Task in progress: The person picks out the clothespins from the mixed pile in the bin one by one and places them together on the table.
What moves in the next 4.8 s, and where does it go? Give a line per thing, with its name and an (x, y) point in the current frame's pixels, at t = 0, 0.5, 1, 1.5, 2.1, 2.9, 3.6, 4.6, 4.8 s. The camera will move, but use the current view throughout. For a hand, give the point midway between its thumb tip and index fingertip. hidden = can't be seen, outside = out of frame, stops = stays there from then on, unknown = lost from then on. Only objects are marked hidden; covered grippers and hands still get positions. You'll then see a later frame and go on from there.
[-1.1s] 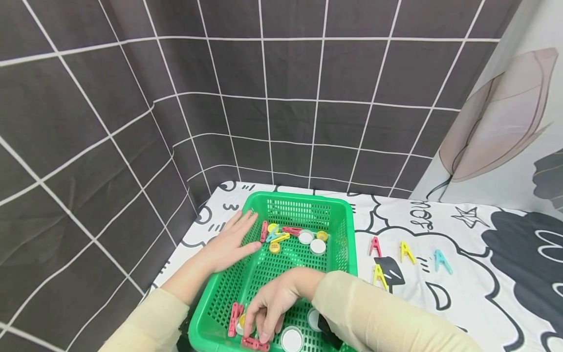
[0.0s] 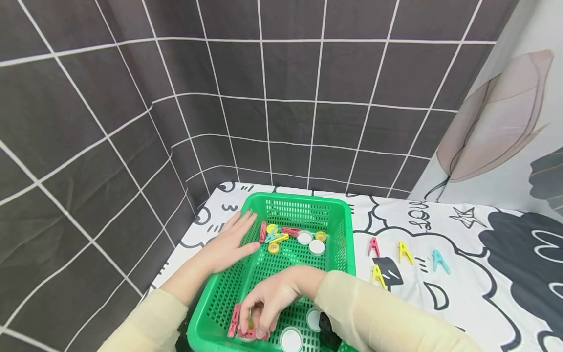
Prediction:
red clothespin: (252, 334) (258, 312) (287, 291) (318, 275) (358, 263) (399, 270) (411, 280) stops
right hand: (257, 335) (266, 315) (296, 294) (329, 280) (368, 270) (406, 276) (408, 288) (406, 282) (402, 272)

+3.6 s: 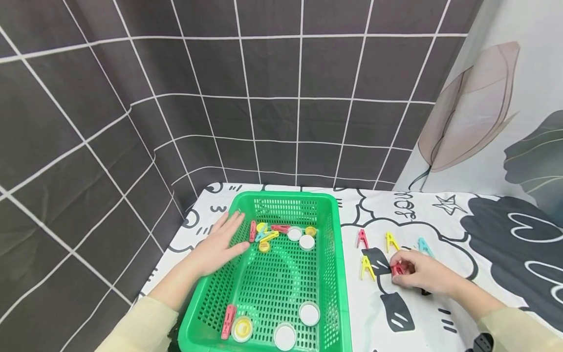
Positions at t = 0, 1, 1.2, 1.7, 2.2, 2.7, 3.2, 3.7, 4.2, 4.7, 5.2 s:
right hand: (396, 276) (394, 271) (390, 261) (353, 238) (339, 233) (311, 230) (291, 217) (275, 227) (261, 252) (246, 284) (237, 301)

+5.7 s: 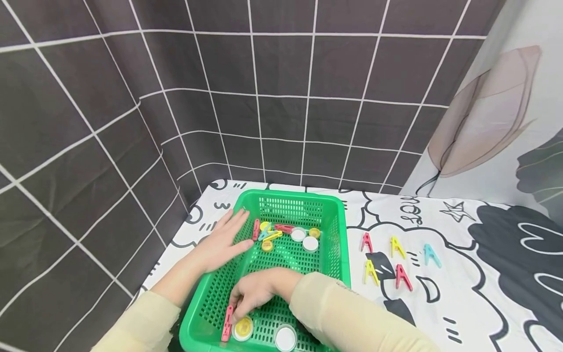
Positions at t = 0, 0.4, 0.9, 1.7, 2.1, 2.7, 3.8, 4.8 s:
red clothespin: (228, 324) (228, 322) (224, 326) (226, 323) (233, 319) (241, 316) (260, 286) (296, 273)
right hand: (237, 317) (236, 321) (231, 320) (230, 314) (237, 311) (241, 303) (266, 279) (308, 273)

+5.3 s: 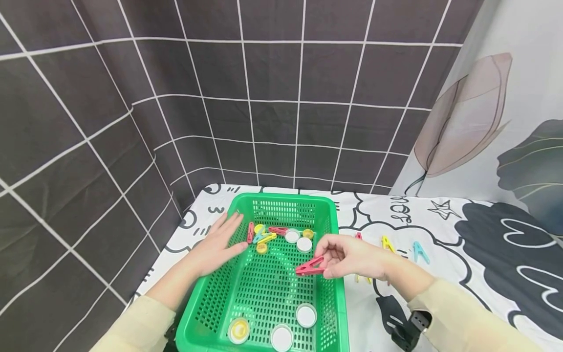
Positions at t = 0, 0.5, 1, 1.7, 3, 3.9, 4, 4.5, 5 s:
red clothespin: (311, 266) (333, 261) (370, 249) (406, 246) (429, 267) (429, 276) (429, 276) (428, 278) (426, 280)
right hand: (325, 269) (348, 266) (384, 255) (418, 256) (438, 278) (437, 286) (438, 287) (436, 290) (434, 270)

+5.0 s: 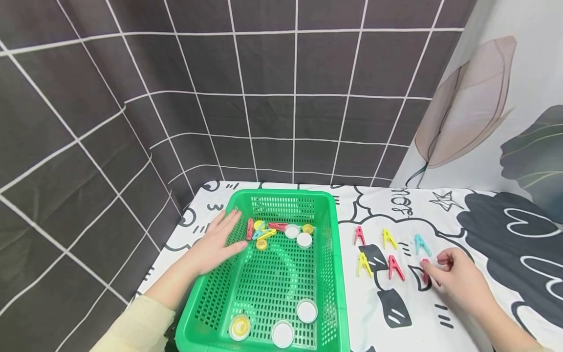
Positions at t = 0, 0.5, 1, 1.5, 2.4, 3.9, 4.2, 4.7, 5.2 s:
right hand: (436, 264) (415, 245) (399, 230) (374, 211) (333, 193) (276, 198) (269, 206) (266, 219) (266, 228)

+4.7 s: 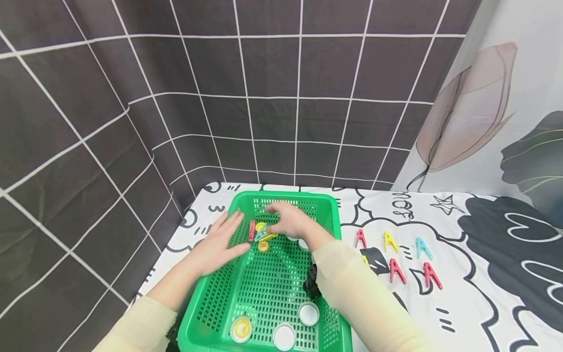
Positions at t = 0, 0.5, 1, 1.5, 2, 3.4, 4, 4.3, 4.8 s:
light blue clothespin: (260, 234) (260, 234) (260, 234) (260, 234) (262, 235) (263, 223) (271, 211) (271, 209) (275, 207)
right hand: (269, 221) (268, 230) (269, 231) (265, 230) (265, 232) (272, 224) (281, 213) (280, 212) (286, 211)

